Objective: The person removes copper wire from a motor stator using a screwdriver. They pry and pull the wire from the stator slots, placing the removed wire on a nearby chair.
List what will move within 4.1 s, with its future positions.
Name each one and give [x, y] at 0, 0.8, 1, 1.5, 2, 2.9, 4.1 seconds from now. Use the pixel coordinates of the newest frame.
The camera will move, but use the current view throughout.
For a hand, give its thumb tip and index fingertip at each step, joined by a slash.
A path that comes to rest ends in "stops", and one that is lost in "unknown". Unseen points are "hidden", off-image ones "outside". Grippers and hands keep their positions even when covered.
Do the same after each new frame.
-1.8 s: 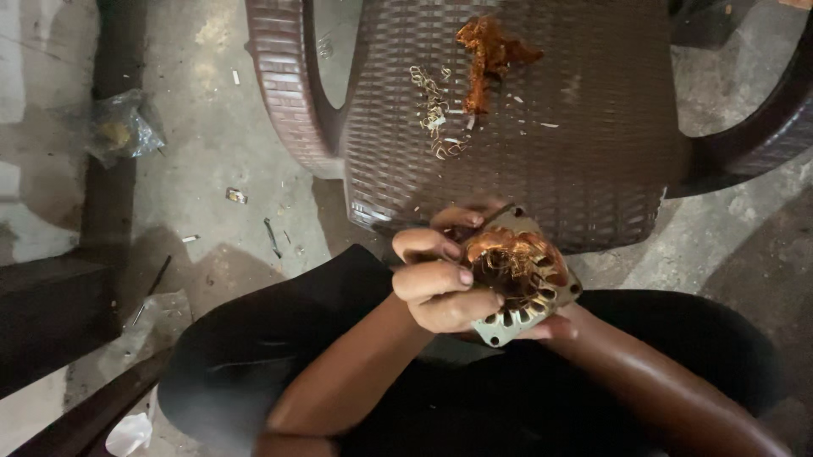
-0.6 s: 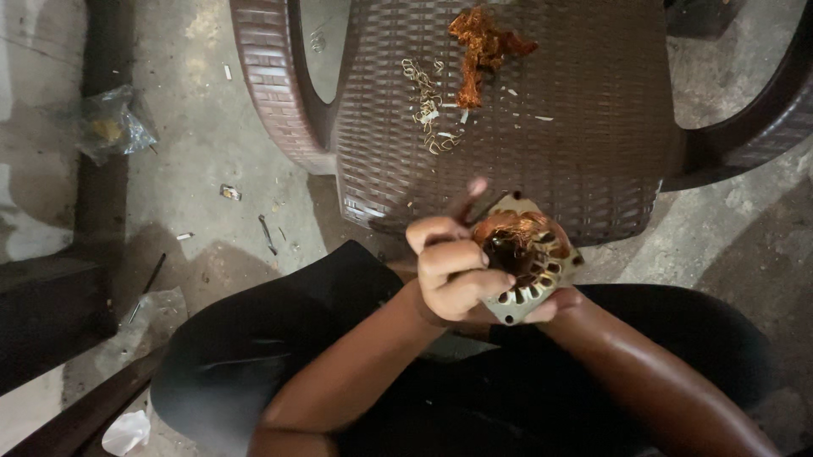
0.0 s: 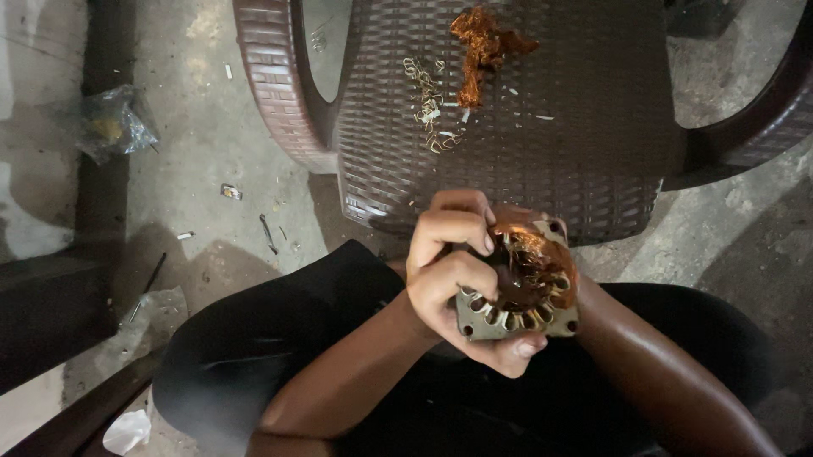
square metal motor stator with copper windings: [518, 279] [533, 252] [542, 246] [535, 268] [525, 264] [497, 238] [525, 249]
needle-nose pliers with yellow and black handles: hidden [534, 234] [540, 230] [537, 254] [530, 248] hidden [587, 277]
left hand: [539, 344]/[492, 288] [540, 327]/[511, 199] [541, 346]/[526, 197] [523, 350]/[546, 208] [531, 340]/[539, 206] [516, 323]/[479, 177] [541, 323]/[524, 214]
right hand: [532, 292]/[493, 214] [503, 284]/[486, 223] [497, 276]/[492, 223] [514, 303]/[483, 226] [496, 326]/[474, 274] [517, 263]/[511, 227] [573, 315]/[588, 301]

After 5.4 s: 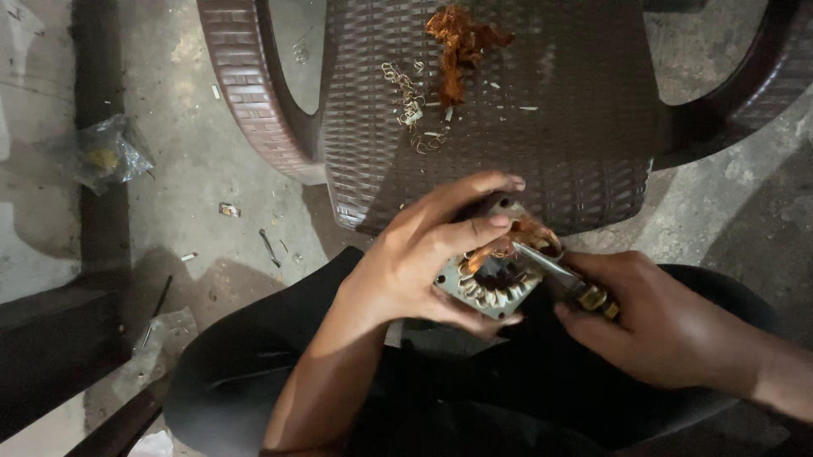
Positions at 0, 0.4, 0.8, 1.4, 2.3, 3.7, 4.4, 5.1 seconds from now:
square metal motor stator with copper windings: [500, 259] [496, 263] [502, 258] [508, 252] [533, 269] [524, 271] [514, 255] [492, 228]
needle-nose pliers with yellow and black handles: [569, 281] [567, 273] [569, 287] [585, 291] [614, 312] [591, 278] [576, 278] [546, 268]
left hand: [518, 323]/[499, 223] [521, 322]/[497, 210] [522, 320]/[511, 216] [519, 293]/[531, 229] [529, 291]/[566, 257] [536, 326]/[542, 226] [535, 315]/[524, 212] [533, 291]/[491, 166]
right hand: [553, 317]/[556, 311] [562, 316]/[574, 291] [564, 329]/[565, 302] [598, 346]/[585, 331] [646, 358]/[635, 359] [608, 334]/[635, 300] [616, 349]/[607, 310] [554, 301]/[542, 258]

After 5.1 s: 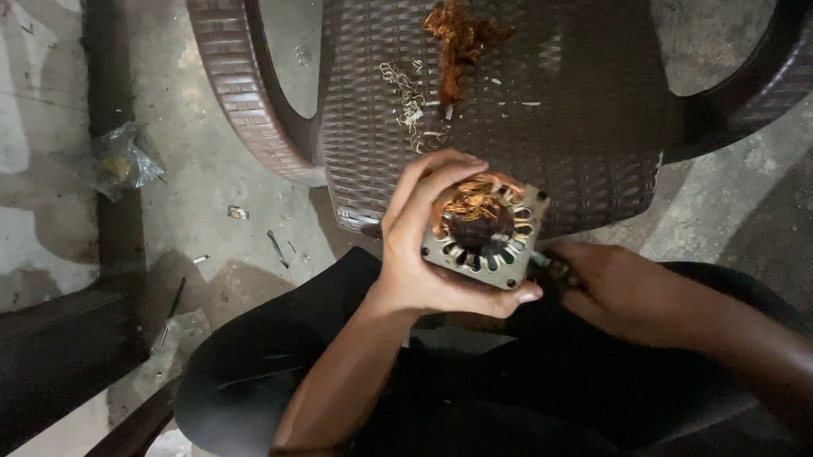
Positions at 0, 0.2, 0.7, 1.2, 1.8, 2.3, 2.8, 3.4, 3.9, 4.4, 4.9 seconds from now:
square metal motor stator with copper windings: [483, 228] [492, 236] [504, 234] [502, 235] [506, 242] [513, 251] [515, 266] [521, 267] [509, 243] [512, 257] [516, 262]
needle-nose pliers with yellow and black handles: [549, 265] [510, 246] [514, 228] [515, 228] [523, 232] [523, 240] [503, 267] [505, 273] [518, 229] [500, 266] [524, 253]
left hand: [528, 291]/[478, 166] [534, 298]/[486, 174] [552, 291]/[490, 175] [547, 294]/[488, 177] [537, 305]/[506, 184] [533, 325]/[518, 193] [541, 331]/[517, 207] [547, 342]/[522, 204] [543, 298]/[506, 172] [536, 329]/[512, 195] [538, 322]/[518, 203]
right hand: [558, 299]/[545, 256] [523, 293]/[508, 258] [501, 291]/[494, 254] [509, 288]/[489, 264] [515, 288]/[498, 263] [500, 307]/[491, 238] [489, 275]/[495, 245] [504, 249]/[514, 223] [486, 264]/[493, 213] [494, 252]/[503, 220] [518, 307]/[496, 268]

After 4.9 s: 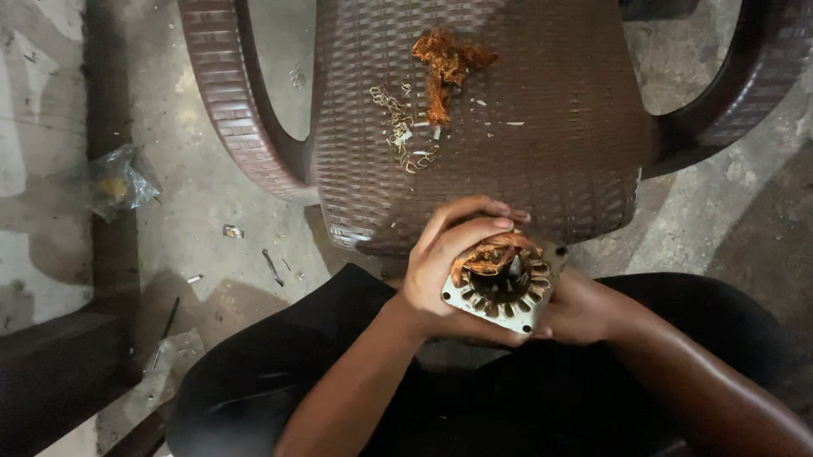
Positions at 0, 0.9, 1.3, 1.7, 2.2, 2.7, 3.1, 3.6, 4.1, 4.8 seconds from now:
square metal motor stator with copper windings: [504, 279] [505, 283] [512, 287] [517, 283] [493, 238] [475, 286] [461, 302] [471, 305] [475, 300] [505, 258]
needle-nose pliers with yellow and black handles: [514, 268] [514, 271] [505, 279] [496, 288] hidden hidden hidden hidden hidden hidden
left hand: [528, 336]/[503, 223] [539, 351]/[510, 226] [539, 363]/[513, 231] [538, 364]/[524, 226] [506, 305]/[453, 217] [493, 365]/[456, 300] [487, 358]/[463, 280] [499, 337]/[486, 266] [504, 335]/[493, 267] [521, 336]/[462, 196]
right hand: [511, 321]/[488, 283] [482, 292]/[483, 267] [485, 279]/[486, 255] [487, 261]/[496, 240] [467, 267]/[477, 220] [455, 305]/[459, 265] [456, 311]/[458, 277] [475, 291]/[474, 257] [467, 291]/[471, 238] [487, 269]/[465, 228]

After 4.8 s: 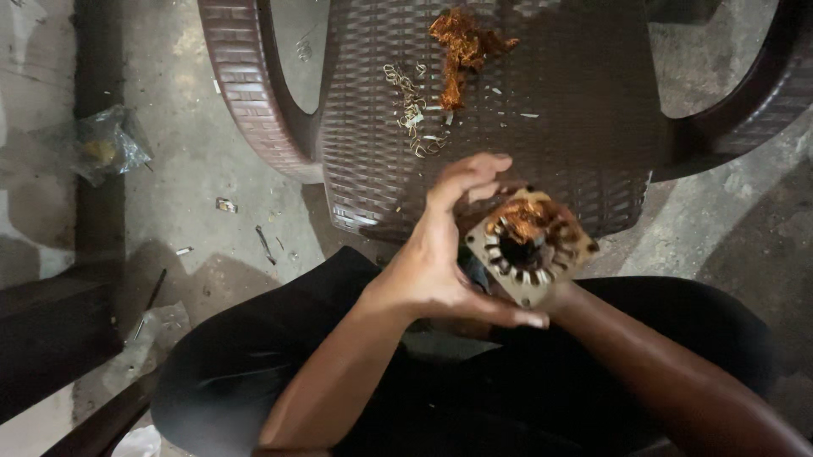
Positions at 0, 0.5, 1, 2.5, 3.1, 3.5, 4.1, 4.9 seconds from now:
square metal motor stator with copper windings: [530, 245] [519, 262] [510, 254] [511, 253] [517, 226] [498, 255] [496, 271] [498, 255]
needle-nose pliers with yellow and black handles: hidden [523, 256] [521, 240] [519, 252] [524, 214] [509, 240] hidden hidden
left hand: [535, 326]/[494, 177] [525, 346]/[526, 205] [530, 324]/[517, 204] [551, 315]/[509, 198] [527, 292]/[461, 181] [531, 324]/[455, 185] [517, 309]/[473, 221] [505, 288]/[474, 193]
right hand: [498, 257]/[476, 215] [481, 296]/[466, 257] [500, 310]/[488, 266] [497, 262]/[505, 228] [485, 279]/[494, 229] [477, 287]/[480, 239] [479, 274]/[477, 231] [493, 253]/[484, 218]

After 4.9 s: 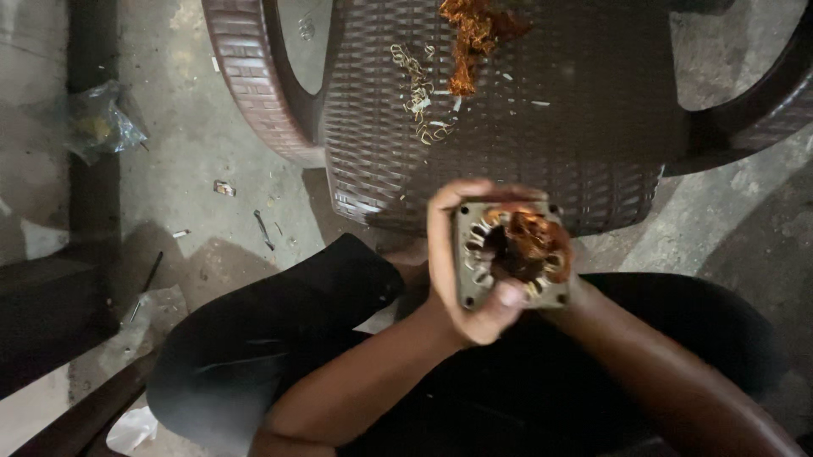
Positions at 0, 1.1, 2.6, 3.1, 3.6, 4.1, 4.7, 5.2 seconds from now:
square metal motor stator with copper windings: [512, 253] [506, 281] [497, 241] [544, 231] [522, 264] [505, 232] [514, 229] [527, 229]
left hand: [519, 287]/[487, 186] [376, 302]/[509, 219] [444, 333]/[472, 190] [541, 311]/[506, 161] [522, 349]/[540, 201] [532, 304]/[507, 177] [559, 295]/[497, 179] [570, 300]/[509, 170]
right hand: [501, 248]/[492, 211] [520, 237]/[531, 235] [483, 242]/[471, 200] [500, 255]/[490, 206] [498, 294]/[480, 243] [500, 287]/[487, 238] [495, 253]/[490, 227] [520, 240]/[537, 195]

